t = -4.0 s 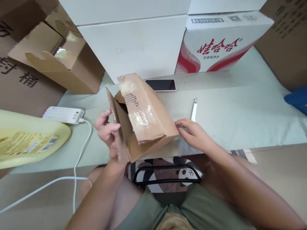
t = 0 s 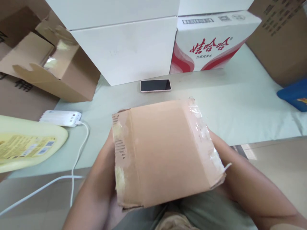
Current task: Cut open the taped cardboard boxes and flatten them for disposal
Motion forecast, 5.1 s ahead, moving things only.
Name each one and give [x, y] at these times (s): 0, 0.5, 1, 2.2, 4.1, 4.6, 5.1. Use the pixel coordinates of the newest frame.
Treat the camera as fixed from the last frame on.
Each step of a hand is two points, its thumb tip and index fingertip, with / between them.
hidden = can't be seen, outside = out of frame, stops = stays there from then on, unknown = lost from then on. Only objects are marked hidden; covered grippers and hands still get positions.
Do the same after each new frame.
small taped cardboard box: hidden hidden [162, 136] [175, 91] [245, 56] stops

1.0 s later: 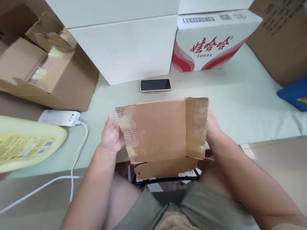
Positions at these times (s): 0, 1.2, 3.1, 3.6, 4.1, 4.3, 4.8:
small taped cardboard box: [162, 135] [176, 90] [246, 55] stops
small taped cardboard box: [50, 78] [50, 78] [50, 78] [50, 78] [50, 78] [33, 86] [107, 138]
left hand: [124, 115]/[131, 118] [123, 108]/[123, 108] [136, 111]/[136, 117] [116, 112]/[123, 116] [50, 121]/[79, 126] [44, 125]/[75, 129] [50, 119]/[74, 112]
right hand: [189, 107]/[195, 118] [209, 109]/[209, 111] [224, 76]/[227, 70] [179, 83]/[183, 82] [59, 109]/[41, 107] [64, 104]/[52, 100] [160, 136]/[151, 145]

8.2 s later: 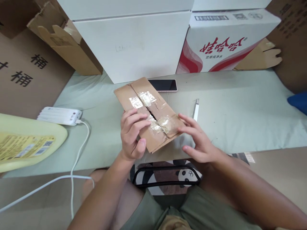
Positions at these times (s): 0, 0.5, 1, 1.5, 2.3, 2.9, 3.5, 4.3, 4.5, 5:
small taped cardboard box: [150, 114] [159, 120] [169, 124] [176, 132] [171, 131] [172, 133] [175, 131] [177, 131] [176, 130] [173, 128]
white utility knife: [196, 111] [190, 113] [208, 108] [222, 143] [198, 141] [196, 138] [208, 141] [244, 129] [207, 109] [209, 107]
left hand: [144, 138]/[152, 125] [152, 147]/[161, 131] [149, 144]/[157, 123] [165, 150]/[170, 127] [167, 150]/[172, 128] [167, 150]/[171, 129] [166, 148]/[171, 129] [160, 145]/[164, 133] [159, 142]/[163, 131] [156, 140]/[161, 130]
right hand: [183, 142]/[176, 128] [191, 122]/[187, 115] [211, 119]/[204, 108] [208, 142]/[206, 131] [188, 139]/[182, 134] [186, 138]/[182, 132] [195, 138]/[191, 134] [233, 127]/[230, 123] [202, 115]/[202, 104] [197, 147]/[188, 125]

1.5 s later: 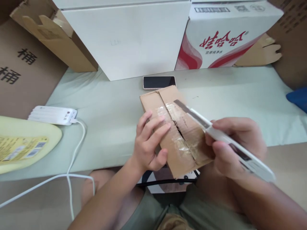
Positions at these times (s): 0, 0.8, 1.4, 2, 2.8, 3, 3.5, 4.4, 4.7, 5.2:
small taped cardboard box: [177, 131] [171, 130] [172, 132] [175, 129] [177, 130] [176, 128] [172, 127] [171, 125] [178, 127] [180, 127]
white utility knife: [225, 142] [199, 140] [198, 137] [211, 140] [249, 127] [208, 107] [211, 104] stops
left hand: [165, 149]/[170, 126] [167, 150]/[171, 127] [167, 150]/[171, 127] [166, 148]/[171, 127] [160, 144]/[164, 132] [158, 141]/[163, 130] [155, 140]/[160, 129] [157, 138]/[165, 130] [158, 138]/[165, 128] [172, 145]/[180, 129]
right hand: [210, 141]/[208, 130] [189, 137]/[183, 133] [186, 137]/[182, 131] [196, 137]/[192, 133] [236, 125]/[233, 120] [202, 113]/[202, 101] [198, 146]/[189, 123] [186, 149]/[175, 132] [226, 153]/[193, 127] [236, 143]/[202, 127]

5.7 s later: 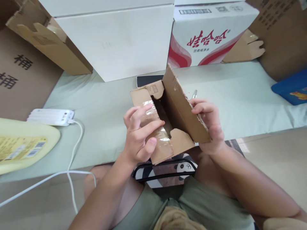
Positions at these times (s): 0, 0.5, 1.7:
small taped cardboard box: [168, 118] [148, 120] [137, 104]
left hand: [153, 138]/[165, 124] [114, 140]/[124, 123] [109, 116]/[118, 115]
right hand: [207, 129]/[184, 109] [202, 125]/[187, 104] [170, 131]/[172, 99]

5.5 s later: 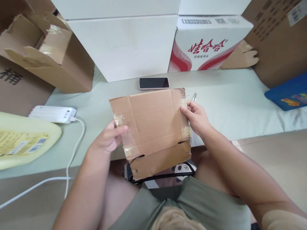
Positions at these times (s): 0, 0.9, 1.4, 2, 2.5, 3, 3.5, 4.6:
small taped cardboard box: [153, 131] [163, 84] [302, 50] [241, 58] stops
small taped cardboard box: [55, 61] [55, 61] [55, 61] [55, 61] [55, 61] [59, 62] [92, 82] [164, 102]
left hand: [130, 126]/[130, 118] [117, 105]/[116, 102] [122, 110]/[126, 111] [129, 109]/[133, 111] [114, 105]/[115, 111] [94, 105]/[89, 103] [67, 118]/[59, 117] [133, 116]/[131, 111]
right hand: [179, 107]/[180, 107] [201, 109]/[201, 109] [287, 74]/[283, 73] [225, 90]/[223, 88] [182, 90]/[177, 85] [75, 86]/[65, 80] [100, 96]/[95, 86] [209, 124]/[211, 126]

